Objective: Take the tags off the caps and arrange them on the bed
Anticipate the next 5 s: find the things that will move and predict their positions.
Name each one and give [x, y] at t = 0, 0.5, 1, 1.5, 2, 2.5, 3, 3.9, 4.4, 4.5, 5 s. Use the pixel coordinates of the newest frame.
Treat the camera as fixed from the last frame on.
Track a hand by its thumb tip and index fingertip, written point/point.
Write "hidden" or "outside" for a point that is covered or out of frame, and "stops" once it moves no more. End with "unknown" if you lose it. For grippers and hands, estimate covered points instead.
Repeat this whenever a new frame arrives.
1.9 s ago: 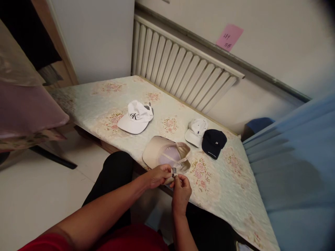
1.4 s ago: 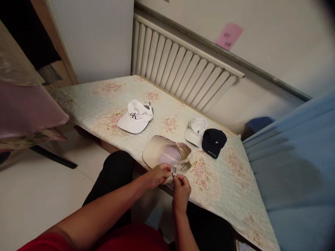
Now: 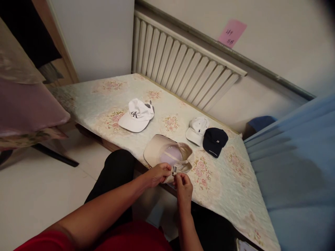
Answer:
left hand: [173, 174]/[170, 171] [174, 175]/[170, 171] [173, 175]/[171, 171] [173, 172]/[171, 171] [173, 175]/[172, 172] [175, 176]/[174, 174] [176, 174]/[176, 173] [171, 178]/[174, 178] [172, 176]/[174, 174] [172, 175]/[174, 173] [171, 179]/[173, 178]
right hand: [177, 175]/[175, 175] [176, 175]/[175, 178] [176, 175]/[175, 179] [175, 173]/[179, 168] [174, 181]/[174, 179] [175, 182]/[176, 180] [175, 181]/[175, 179] [176, 183]/[173, 183] stops

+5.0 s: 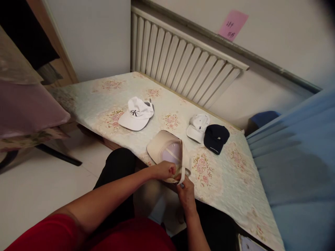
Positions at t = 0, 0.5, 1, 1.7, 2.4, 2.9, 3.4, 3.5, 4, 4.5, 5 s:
right hand: [177, 181]/[174, 181] [175, 181]/[174, 182] [174, 182]/[174, 182] [176, 179]/[176, 176] [179, 177]/[179, 174] [179, 176]/[179, 174] [179, 174]/[178, 174] [178, 174]/[178, 174] [178, 175]/[178, 175] [178, 175]/[177, 175] [178, 171]/[177, 171]

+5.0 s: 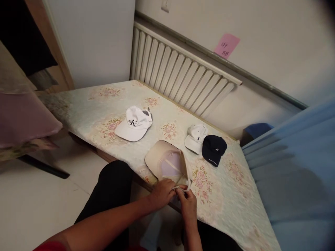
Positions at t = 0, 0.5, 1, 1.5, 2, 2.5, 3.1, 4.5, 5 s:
beige baseball cap: [169, 162] [172, 148] stops
left hand: [176, 190]/[174, 192] [178, 168]/[176, 169] stops
right hand: [178, 188]/[177, 188] [180, 166]/[179, 167] stops

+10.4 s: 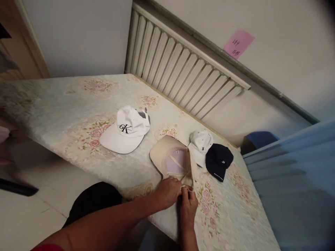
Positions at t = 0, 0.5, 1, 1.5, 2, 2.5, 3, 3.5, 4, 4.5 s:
beige baseball cap: [173, 160] [174, 160] [174, 160] [174, 161] [173, 160] [174, 160] [174, 160] [174, 160] [173, 161] [180, 161]
left hand: [181, 190]/[179, 190] [181, 190]/[178, 190] [182, 190]/[180, 190] [182, 189]/[180, 190] [182, 190]/[179, 190] [182, 189]/[180, 190] [183, 189]/[180, 190] [182, 190]/[180, 190] [166, 182]/[173, 180] [173, 179]/[171, 180]
right hand: [184, 187]/[182, 189] [186, 188]/[181, 190] [186, 188]/[182, 192] [186, 188]/[182, 190] [186, 187]/[182, 188] [186, 187]/[182, 189] [186, 187]/[182, 190] [185, 187]/[181, 190] [185, 187]/[181, 195] [202, 174]/[199, 182]

